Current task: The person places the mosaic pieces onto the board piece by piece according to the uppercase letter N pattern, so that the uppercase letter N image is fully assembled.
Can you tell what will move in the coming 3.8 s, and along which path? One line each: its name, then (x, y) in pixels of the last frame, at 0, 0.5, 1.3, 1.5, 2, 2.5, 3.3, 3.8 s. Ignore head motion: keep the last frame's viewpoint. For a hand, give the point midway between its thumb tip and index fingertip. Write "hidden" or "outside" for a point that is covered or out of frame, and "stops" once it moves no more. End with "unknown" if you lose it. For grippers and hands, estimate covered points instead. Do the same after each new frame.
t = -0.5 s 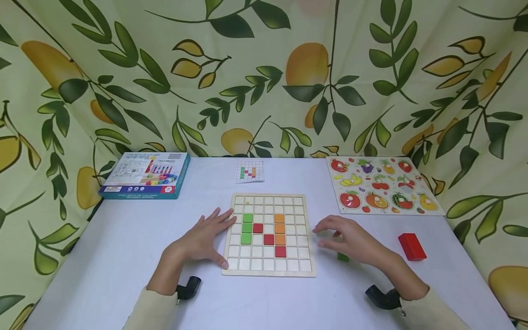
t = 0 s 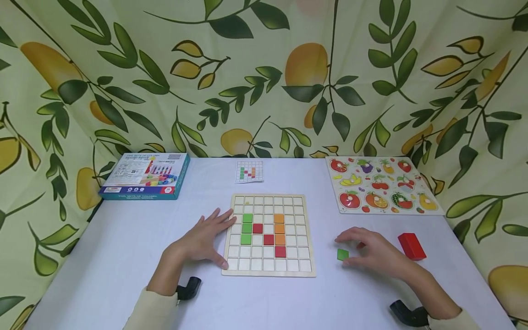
green square mosaic tile: (342, 255) (342, 255) (343, 252) (341, 246) (323, 234) (295, 226) (257, 245) (248, 250)
right hand: (340, 255) (343, 258) (343, 255) (343, 250) (327, 237) (298, 232) (258, 252) (249, 258)

